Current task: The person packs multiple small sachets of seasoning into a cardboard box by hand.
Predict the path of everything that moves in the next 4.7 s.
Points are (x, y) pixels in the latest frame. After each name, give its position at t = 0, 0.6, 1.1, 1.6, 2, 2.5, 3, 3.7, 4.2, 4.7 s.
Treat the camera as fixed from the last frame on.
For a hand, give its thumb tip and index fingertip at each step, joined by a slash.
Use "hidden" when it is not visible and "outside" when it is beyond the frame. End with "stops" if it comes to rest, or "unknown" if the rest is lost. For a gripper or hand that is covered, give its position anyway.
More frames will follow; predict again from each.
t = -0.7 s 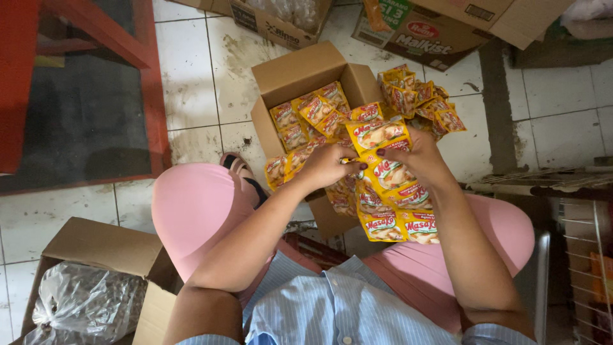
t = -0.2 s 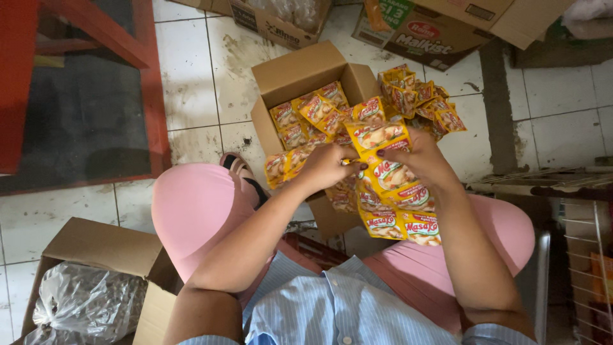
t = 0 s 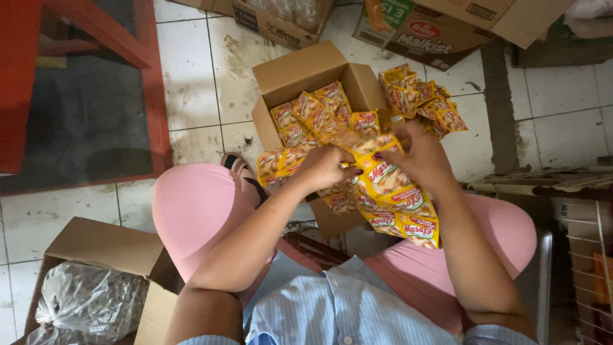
strip of yellow Masako seasoning sachets: (388, 184) (381, 196) (386, 184) (383, 170) (382, 183) (379, 173) (381, 171) (383, 177) (384, 166) (374, 163)
left hand: (358, 173)/(355, 166) (351, 181)/(349, 170) (353, 168)/(349, 158) (348, 174)/(346, 155) (348, 175)/(346, 160) (348, 163)/(344, 150) (359, 176)/(353, 160) (352, 170)/(353, 158) (346, 152)/(348, 144) (357, 161)/(355, 131)
right hand: (383, 152)/(393, 127) (365, 175)/(361, 168) (377, 155)/(380, 137) (389, 159)/(385, 152) (381, 162)/(380, 156) (385, 148)/(384, 137) (384, 153)/(380, 143) (382, 160)/(378, 148) (387, 154)/(380, 143) (380, 160)/(378, 151)

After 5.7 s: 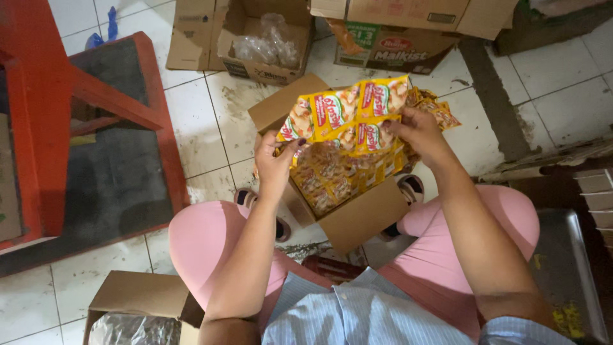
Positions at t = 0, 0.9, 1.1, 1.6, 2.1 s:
strip of yellow Masako seasoning sachets: (347, 117) (317, 191) (322, 183) (325, 173) (321, 174)
left hand: (299, 141)/(293, 137) (324, 194)/(323, 160) (325, 195)/(330, 176) (322, 168)/(325, 168) (320, 161)/(325, 156)
right hand: (387, 126)/(388, 115) (342, 195)/(340, 190) (346, 183)/(342, 176) (355, 169)/(357, 170) (353, 165)/(352, 164)

